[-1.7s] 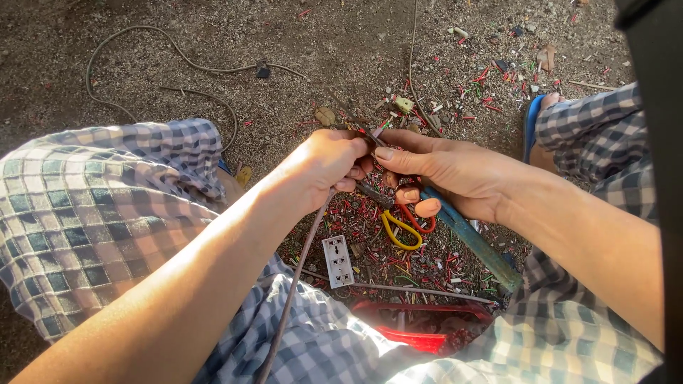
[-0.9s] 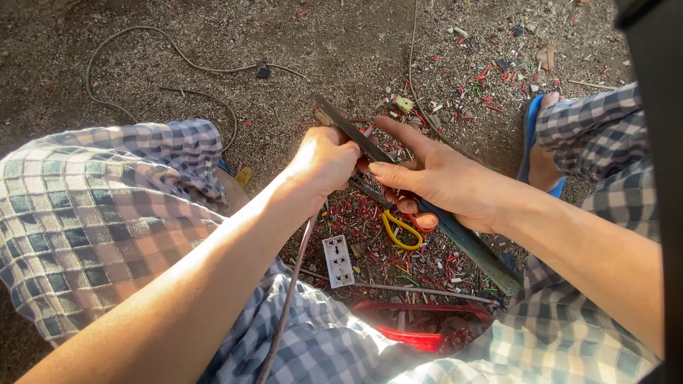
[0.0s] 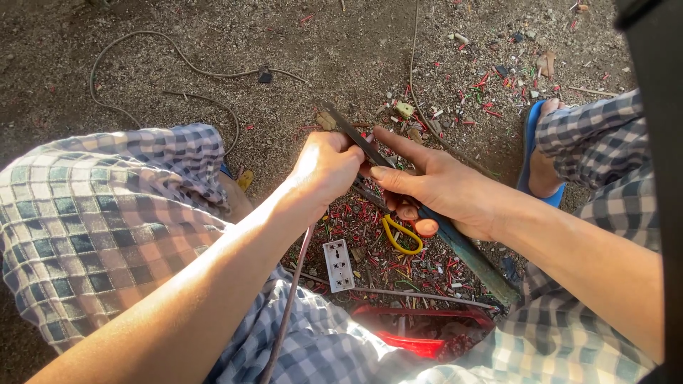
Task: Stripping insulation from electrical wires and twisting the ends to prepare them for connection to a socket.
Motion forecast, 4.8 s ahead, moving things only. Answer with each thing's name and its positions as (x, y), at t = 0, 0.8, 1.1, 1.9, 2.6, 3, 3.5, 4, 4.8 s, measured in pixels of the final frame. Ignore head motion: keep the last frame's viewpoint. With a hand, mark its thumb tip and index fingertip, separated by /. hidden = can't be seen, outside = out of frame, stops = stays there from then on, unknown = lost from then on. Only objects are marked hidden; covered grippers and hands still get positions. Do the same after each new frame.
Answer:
left hand: (360, 150)/(372, 154) (359, 144)/(364, 169) (366, 139)/(367, 169) (366, 134)/(369, 169) (369, 132)/(376, 164) (374, 141)/(370, 163) (373, 149)/(374, 170) (364, 152)/(367, 179) (374, 148)/(372, 175)
right hand: (375, 174)/(370, 131) (380, 171)/(368, 138) (383, 175)/(367, 143) (379, 166)/(377, 141) (379, 155)/(374, 136) (381, 160)/(376, 142) (381, 161)/(374, 145) (379, 163)/(371, 145) (376, 170)/(370, 156)

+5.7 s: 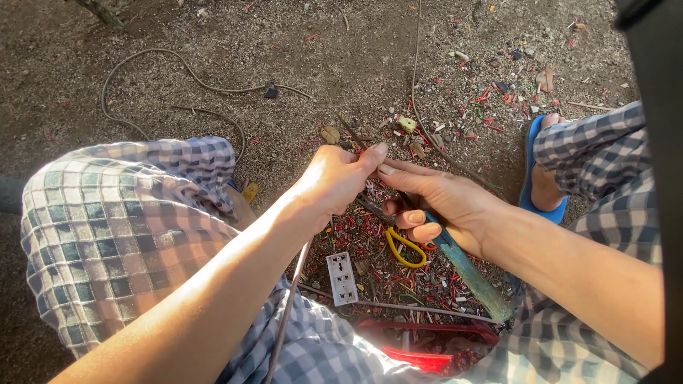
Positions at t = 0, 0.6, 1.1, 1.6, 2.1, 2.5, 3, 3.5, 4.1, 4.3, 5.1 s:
knife with blue-green handle: (425, 217) (425, 218) (460, 168) (435, 200) (422, 192) (421, 190) (419, 192) (419, 193) (421, 196) (421, 199) (427, 198)
grey electrical cable with colored wire ends: (302, 258) (302, 258) (311, 225) (306, 231) (305, 236) (311, 232) (308, 236) (310, 241) (310, 244) (321, 236) (300, 233)
left hand: (374, 148)/(373, 185) (376, 157)/(373, 188) (344, 121)/(366, 136) (357, 123)/(375, 132) (362, 134)/(383, 142) (351, 107)/(356, 148) (356, 112)/(367, 155) (358, 118)/(371, 159) (360, 123)/(373, 162) (366, 133)/(371, 163) (374, 128)/(368, 163)
right hand: (382, 170)/(374, 163) (383, 173)/(377, 165) (441, 110)/(439, 115) (393, 149)/(371, 134) (387, 159)/(379, 126) (388, 155)/(376, 128) (385, 153)/(376, 117) (385, 155)/(377, 126) (385, 160)/(377, 137) (384, 167)/(374, 139) (386, 155)/(374, 139)

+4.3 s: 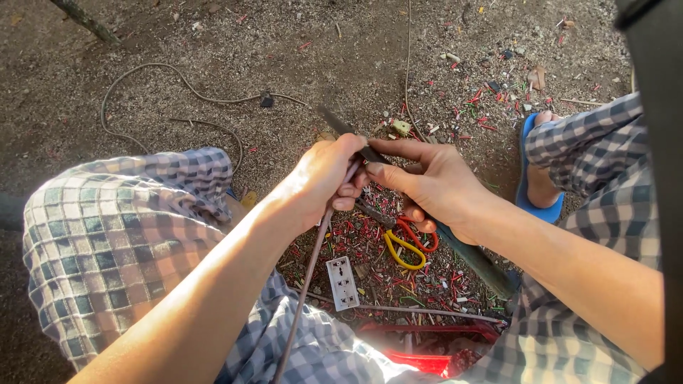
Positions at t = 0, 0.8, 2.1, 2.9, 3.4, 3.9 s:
knife with blue-green handle: (416, 205) (422, 204) (425, 178) (422, 203) stops
grey electrical cable with colored wire ends: (318, 245) (298, 243) (305, 238) (284, 259) (282, 261) (282, 271)
left hand: (359, 142)/(365, 171) (367, 137)/(362, 171) (353, 129)/(375, 131) (352, 149)/(360, 152) (352, 155)/(357, 159) (355, 162)/(354, 170)
right hand: (378, 175)/(368, 147) (379, 163)/(367, 148) (399, 121)/(384, 126) (379, 155)/(367, 139) (376, 157)/(369, 151) (377, 162)/(365, 141)

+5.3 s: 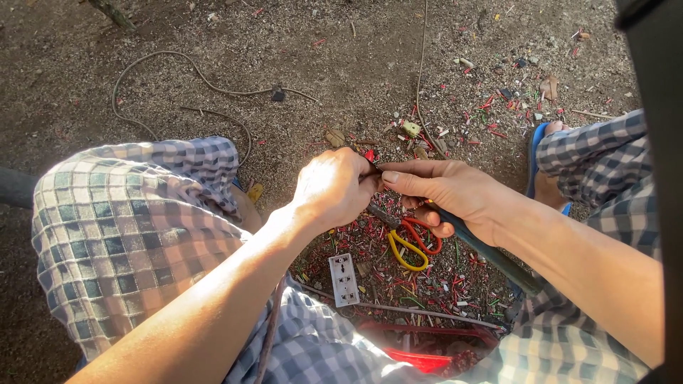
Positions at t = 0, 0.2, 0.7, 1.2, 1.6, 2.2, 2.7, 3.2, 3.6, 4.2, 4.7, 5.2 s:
knife with blue-green handle: (435, 210) (439, 213) (440, 213) (443, 213) (446, 207) (491, 184) (458, 194) (448, 196) (447, 197) (444, 206) stops
grey electrical cable with colored wire ends: (280, 288) (278, 280) (279, 279) (279, 282) (287, 291) (291, 264) (328, 239) (340, 244) (317, 278) (299, 317) (309, 314) (301, 324)
left hand: (372, 180)/(375, 181) (364, 174)/(368, 174) (367, 176)/(370, 176) (375, 183)/(376, 182) (377, 172)/(379, 179) (366, 145)/(369, 169) (378, 144)/(384, 162) (401, 156)/(404, 173) (397, 162)/(400, 179) (391, 175)/(395, 178) (402, 172)/(405, 180) (403, 167)/(404, 193)
right hand: (389, 178)/(383, 172) (389, 180)/(382, 168) (391, 178)/(380, 168) (394, 179)/(387, 175) (397, 171)/(392, 164) (458, 114)/(463, 112) (415, 140)/(407, 155) (412, 153)/(428, 166) (415, 160)/(428, 166) (413, 171)/(422, 171) (424, 156)/(437, 159) (424, 166)/(442, 168)

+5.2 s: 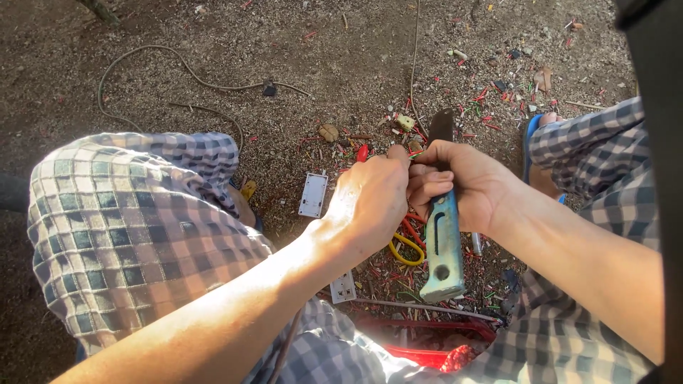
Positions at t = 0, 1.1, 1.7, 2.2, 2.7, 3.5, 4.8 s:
knife with blue-green handle: (442, 198) (465, 170) (433, 186) (428, 184) (431, 183) (434, 183) (427, 179)
grey electrical cable with colored wire ends: (297, 320) (312, 235) (301, 252) (296, 254) (293, 254) (308, 233) (312, 228)
left hand: (397, 160)/(399, 186) (363, 123)/(380, 140) (362, 130)/(379, 138) (367, 125)/(376, 134) (367, 129)/(376, 137) (370, 123)/(379, 145) (366, 121)/(350, 126)
right hand: (418, 160)/(436, 161) (427, 132)/(436, 137) (400, 130)/(383, 108) (395, 138)/(380, 110) (399, 134)/(384, 116) (399, 131)/(390, 125) (407, 136)/(385, 119)

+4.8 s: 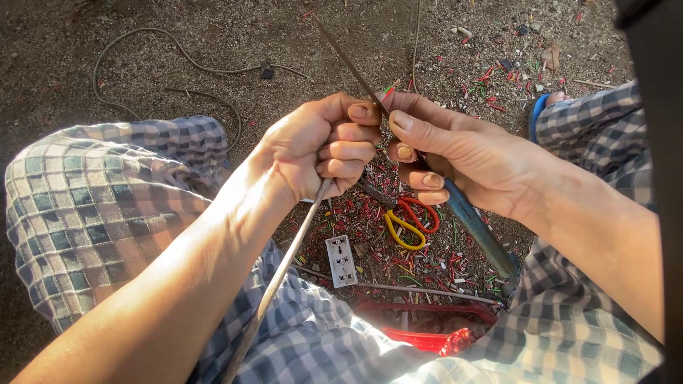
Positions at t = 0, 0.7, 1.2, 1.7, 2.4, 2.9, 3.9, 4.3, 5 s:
knife with blue-green handle: (427, 166) (429, 171) (427, 171) (443, 174) (441, 186) (446, 186) (443, 192) (440, 200) (433, 170)
grey electrical cable with colored wire ends: (308, 219) (313, 222) (320, 222) (305, 247) (284, 307) (284, 305) (283, 324) (291, 315) (324, 258)
left hand: (363, 106)/(347, 112) (369, 113)/(346, 123) (374, 117)/(371, 138) (381, 131)/(388, 136) (388, 127)/(390, 147) (389, 132)/(393, 151) (384, 155)/(399, 169) (388, 160)/(394, 162) (389, 182)/(380, 188)
right hand: (405, 121)/(384, 104) (404, 122)/(388, 113) (399, 117)/(388, 128) (412, 105)/(409, 124) (414, 124)/(427, 131) (420, 123)/(430, 129) (420, 144)/(427, 139) (412, 147)/(422, 147) (402, 169)/(406, 166)

